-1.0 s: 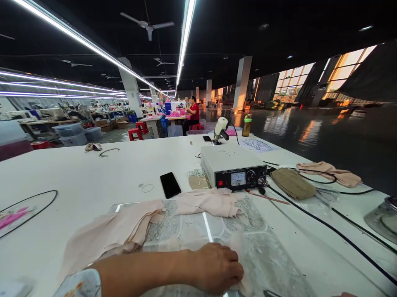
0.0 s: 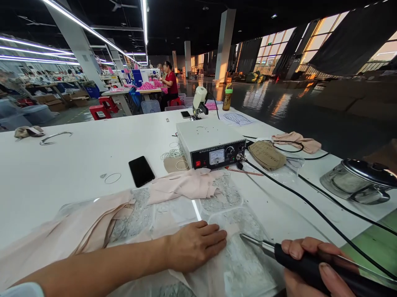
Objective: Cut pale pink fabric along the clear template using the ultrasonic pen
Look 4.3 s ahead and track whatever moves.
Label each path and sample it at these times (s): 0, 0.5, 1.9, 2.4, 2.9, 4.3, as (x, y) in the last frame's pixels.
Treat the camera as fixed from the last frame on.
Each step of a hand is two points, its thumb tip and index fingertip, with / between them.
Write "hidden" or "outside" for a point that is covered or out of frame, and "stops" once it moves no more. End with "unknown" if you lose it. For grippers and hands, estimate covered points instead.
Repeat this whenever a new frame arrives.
black ultrasonic cutting pen: (313, 269) (308, 262) (296, 245) (286, 245) (279, 243) (296, 247)
right hand: (322, 265)/(326, 256) (323, 261)/(326, 253) (298, 241)/(305, 236) (290, 236)/(293, 233) (278, 232)/(282, 231) (293, 238)/(295, 232)

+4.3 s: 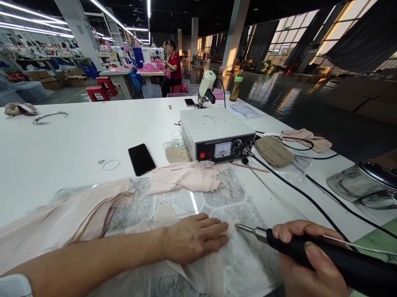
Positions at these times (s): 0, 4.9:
pale pink fabric piece: (205, 260) (212, 243)
left hand: (221, 251)/(226, 241) (214, 271)/(229, 260)

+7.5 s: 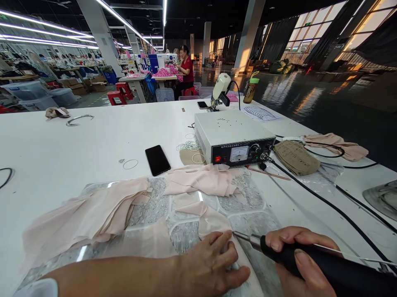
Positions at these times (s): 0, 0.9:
black ultrasonic cutting pen: (307, 260) outside
left hand: (235, 280)/(246, 268) (222, 228)/(224, 229)
right hand: (299, 250)/(303, 236) (341, 278)/(342, 274)

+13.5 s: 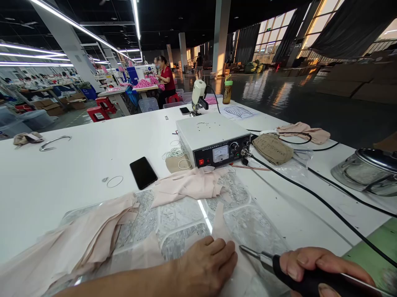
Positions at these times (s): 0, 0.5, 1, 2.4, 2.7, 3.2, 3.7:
black ultrasonic cutting pen: hidden hidden (303, 263) (287, 226) (288, 224) (286, 222) (287, 227)
pale pink fabric piece: (236, 266) (233, 261) (230, 256) (229, 251) stops
left hand: (232, 278)/(236, 256) (233, 276)/(235, 256) (224, 256)/(229, 247) (225, 262)/(223, 241) stops

